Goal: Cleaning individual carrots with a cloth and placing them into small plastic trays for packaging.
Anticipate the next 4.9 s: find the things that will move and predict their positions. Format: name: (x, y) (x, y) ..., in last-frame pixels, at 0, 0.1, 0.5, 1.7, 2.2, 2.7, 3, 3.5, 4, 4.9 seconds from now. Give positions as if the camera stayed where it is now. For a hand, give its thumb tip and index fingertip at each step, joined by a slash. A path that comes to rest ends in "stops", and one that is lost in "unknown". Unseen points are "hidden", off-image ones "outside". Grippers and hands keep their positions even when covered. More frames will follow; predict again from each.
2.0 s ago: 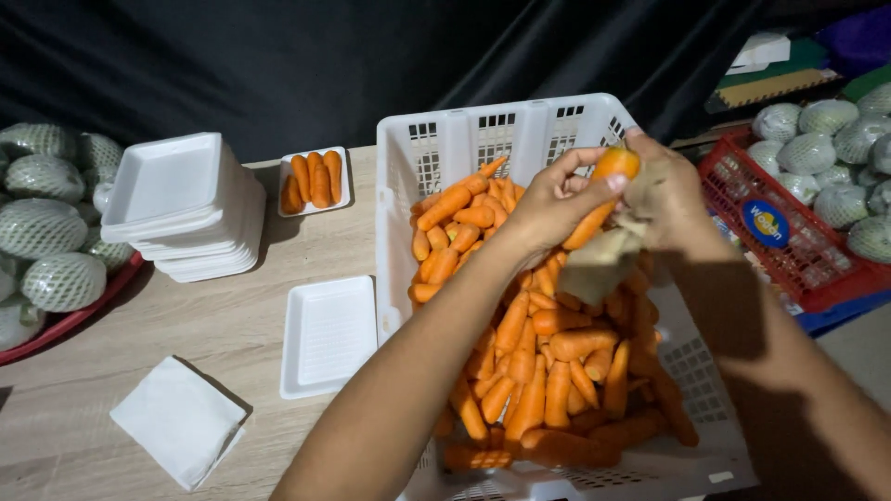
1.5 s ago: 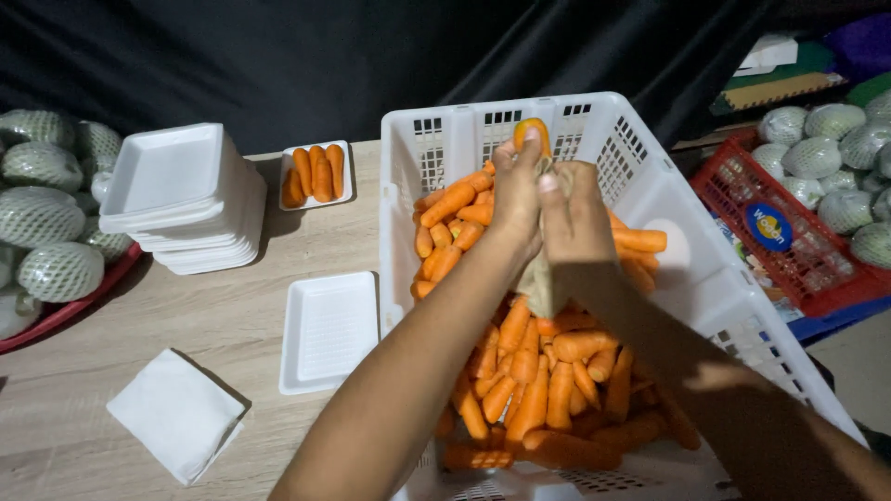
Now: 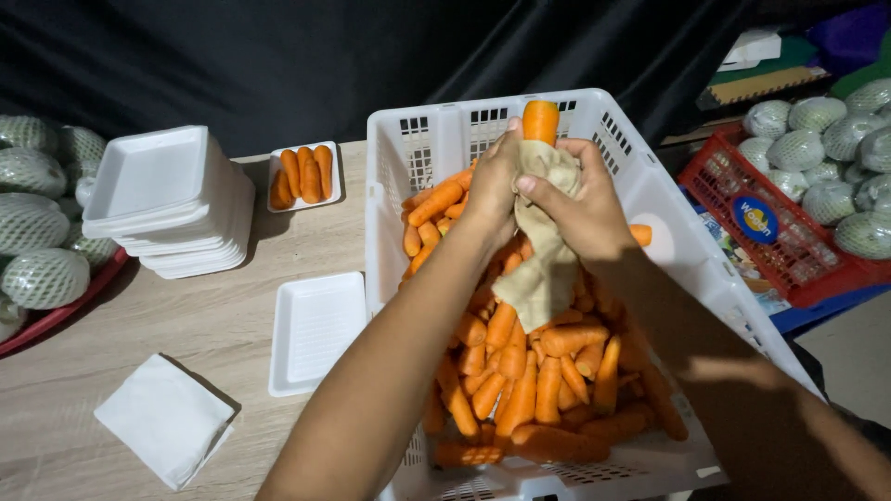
thick orange carrot: (539, 142) (543, 141) (553, 155) (537, 170) (575, 207) (576, 188) (542, 156) (529, 148) (528, 139) (323, 300)
beige wiping cloth: (543, 237) (549, 239) (564, 255) (559, 235) (591, 252) (592, 229) (576, 224) (562, 237) (568, 237) (574, 239)
left hand: (521, 117)/(545, 132) (525, 111)/(544, 120) (560, 119)/(565, 119) (531, 119)/(553, 144) (581, 160)/(586, 187) (596, 161)/(588, 142) (534, 121)/(537, 126) (537, 127)/(526, 129) (538, 122)/(519, 101) (339, 272)/(317, 278)
right hand: (520, 180)/(550, 148) (521, 184)/(549, 149) (585, 148)/(568, 158) (536, 163)/(565, 119) (601, 141)/(601, 145) (619, 122)/(590, 140) (521, 204)/(546, 157) (533, 169)/(548, 172) (547, 165)/(549, 168) (546, 188)/(549, 182)

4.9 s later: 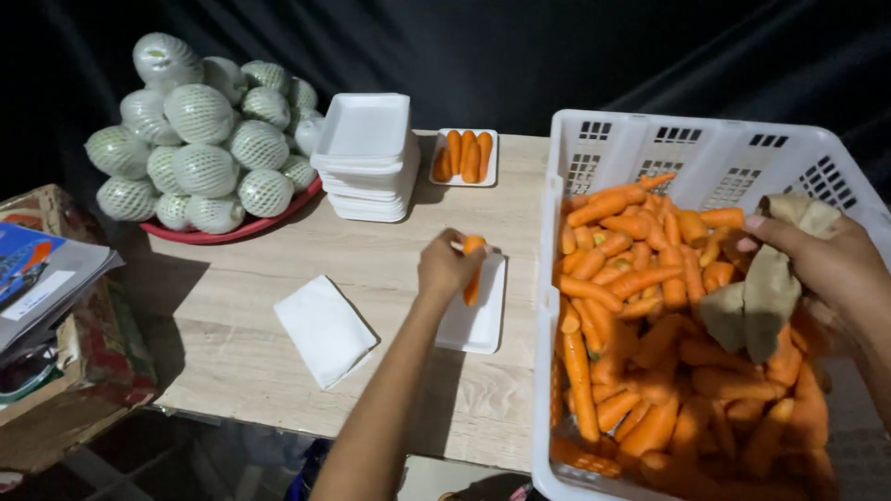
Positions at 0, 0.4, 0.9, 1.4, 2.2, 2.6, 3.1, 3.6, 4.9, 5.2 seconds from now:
thick orange carrot: (473, 269) (483, 284) (501, 280) stops
beige wiping cloth: (763, 278) (758, 285) (764, 282) (775, 274) (752, 263) (773, 264) (781, 273) (786, 265) (779, 288) (775, 280)
tapered orange carrot: (599, 209) (599, 209) (599, 209) (651, 200) (770, 181) (782, 233) (773, 210) (790, 230) (793, 219) (759, 211)
left hand: (489, 248)/(466, 249) (497, 267)/(474, 266) (570, 205)/(550, 208) (604, 193)/(601, 189) (770, 192)/(766, 216) (800, 195)/(803, 212) (752, 185)/(767, 198) (826, 211)/(800, 202) (769, 218)/(806, 183) (763, 232)/(773, 179)
right hand: (746, 218)/(749, 212) (736, 223)/(746, 214) (739, 222)/(752, 213) (750, 218)/(762, 199) (771, 188)/(797, 145) (806, 188)/(810, 165) (822, 175)/(839, 142) (828, 177)/(828, 171) (828, 175)/(805, 191) (816, 175)/(806, 143)

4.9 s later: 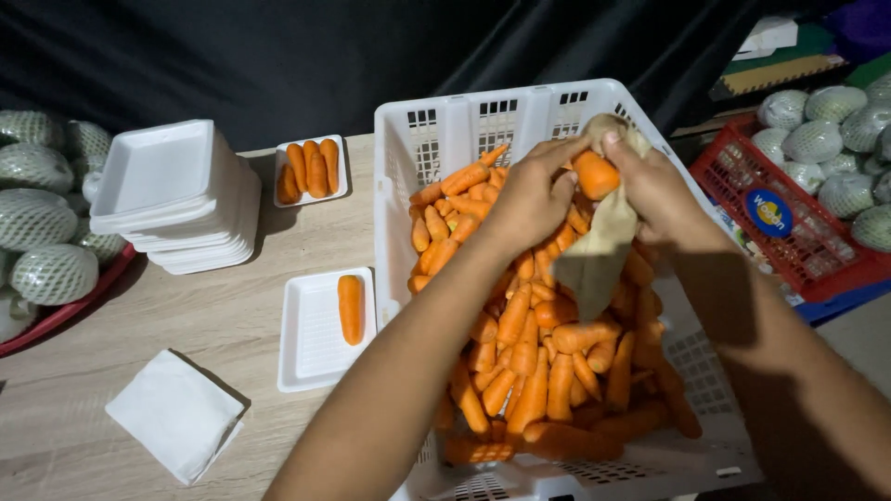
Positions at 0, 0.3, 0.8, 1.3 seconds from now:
beige wiping cloth: (603, 237) (590, 235) (616, 225) (620, 210)
tapered orange carrot: (594, 173) (565, 173) (601, 183) (595, 139)
left hand: (575, 177)/(593, 139) (575, 190)/(572, 139) (613, 211)/(606, 141) (573, 165)/(590, 146)
right hand: (609, 127)/(601, 143) (589, 133)/(581, 103) (622, 134)/(623, 117) (647, 94)/(632, 96)

